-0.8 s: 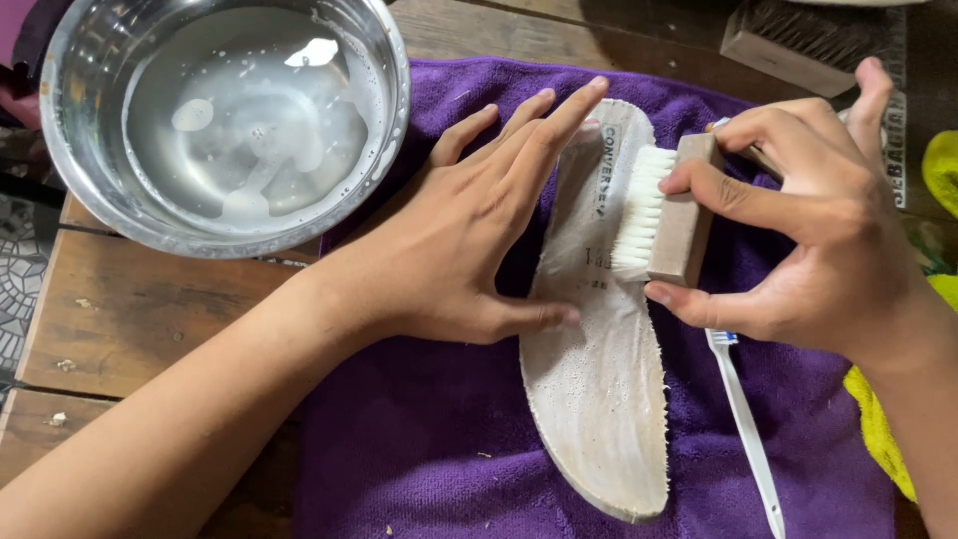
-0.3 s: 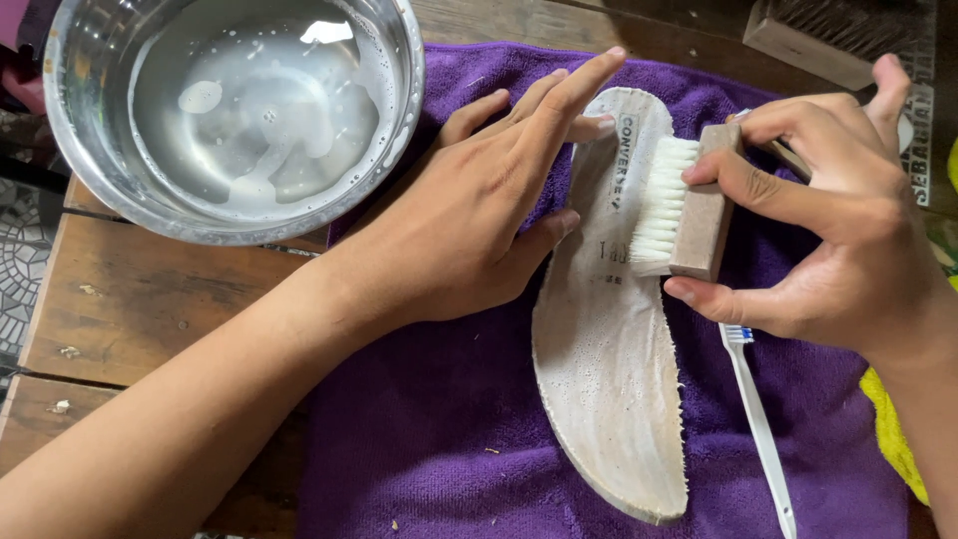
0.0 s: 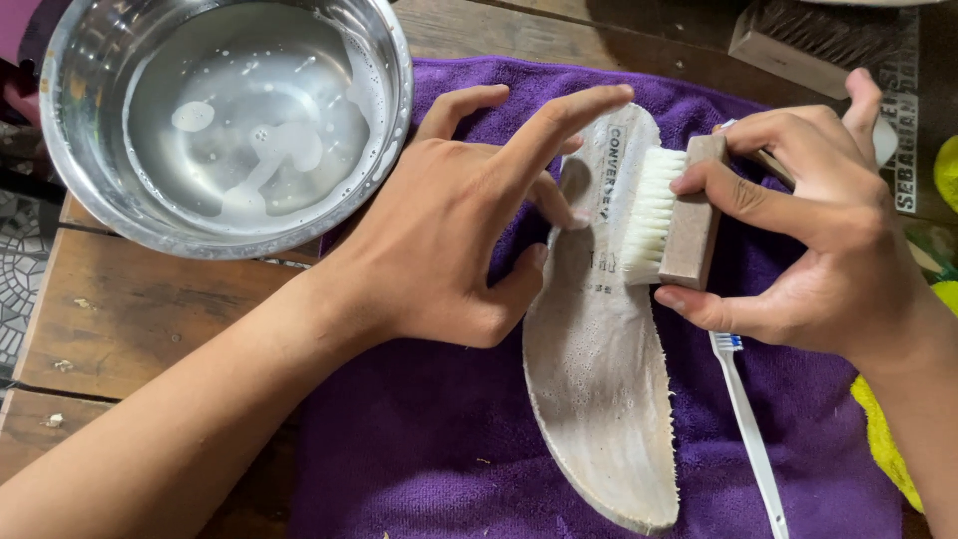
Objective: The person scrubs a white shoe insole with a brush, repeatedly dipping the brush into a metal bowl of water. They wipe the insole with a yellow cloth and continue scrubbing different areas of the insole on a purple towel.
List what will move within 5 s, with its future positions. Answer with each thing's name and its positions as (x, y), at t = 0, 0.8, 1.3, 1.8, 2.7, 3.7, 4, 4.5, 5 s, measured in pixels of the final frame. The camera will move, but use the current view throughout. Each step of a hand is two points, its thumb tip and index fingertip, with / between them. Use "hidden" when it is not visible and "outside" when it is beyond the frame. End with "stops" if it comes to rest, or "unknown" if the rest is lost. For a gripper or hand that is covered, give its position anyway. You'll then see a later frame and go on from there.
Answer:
wooden scrub brush with white bristles: (677, 213) (677, 214) (643, 235) (619, 258) (587, 265) (579, 318) (586, 331) (599, 237) (579, 296)
left hand: (520, 279)/(618, 92) (556, 274)/(586, 117) (559, 276)/(575, 127) (559, 276)/(577, 132) (530, 277)/(568, 149) (510, 268)/(570, 152) (511, 270)/(567, 158) stops
right hand: (651, 293)/(684, 201) (645, 294)/(688, 199) (614, 345)/(633, 237) (586, 353)/(611, 257) (554, 365)/(580, 265) (531, 395)/(561, 292) (534, 392)/(568, 286) (547, 344)/(589, 236) (545, 367)/(583, 256)

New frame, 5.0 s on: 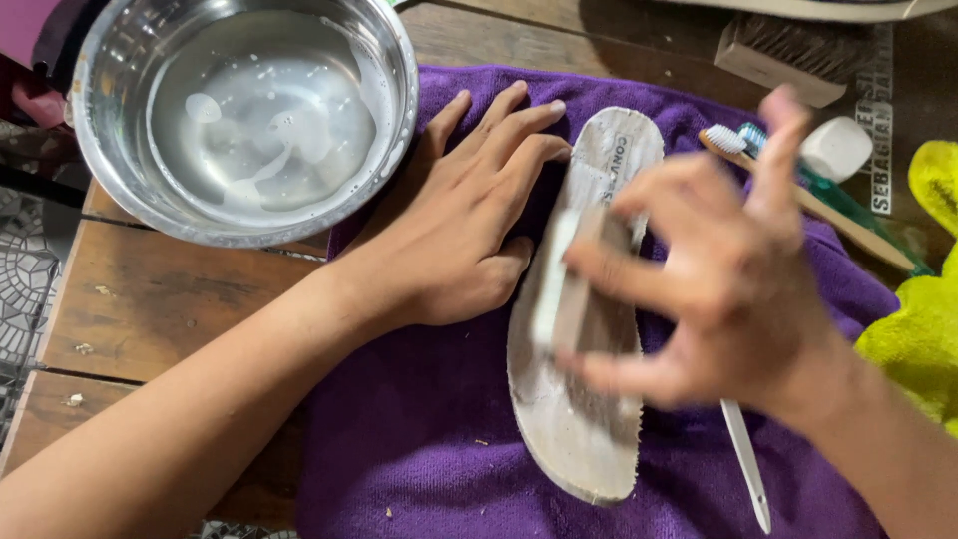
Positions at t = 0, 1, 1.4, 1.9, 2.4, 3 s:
wooden scrub brush with white bristles: (576, 284) (592, 414) (644, 291) (613, 406) (649, 253) (629, 417)
left hand: (512, 262)/(566, 163) (553, 247)/(572, 160) stops
right hand: (544, 351)/(580, 247) (582, 473)/(579, 376) (606, 373)/(634, 278) (602, 504)/(593, 388) (593, 322)/(646, 238) (643, 517)/(590, 379)

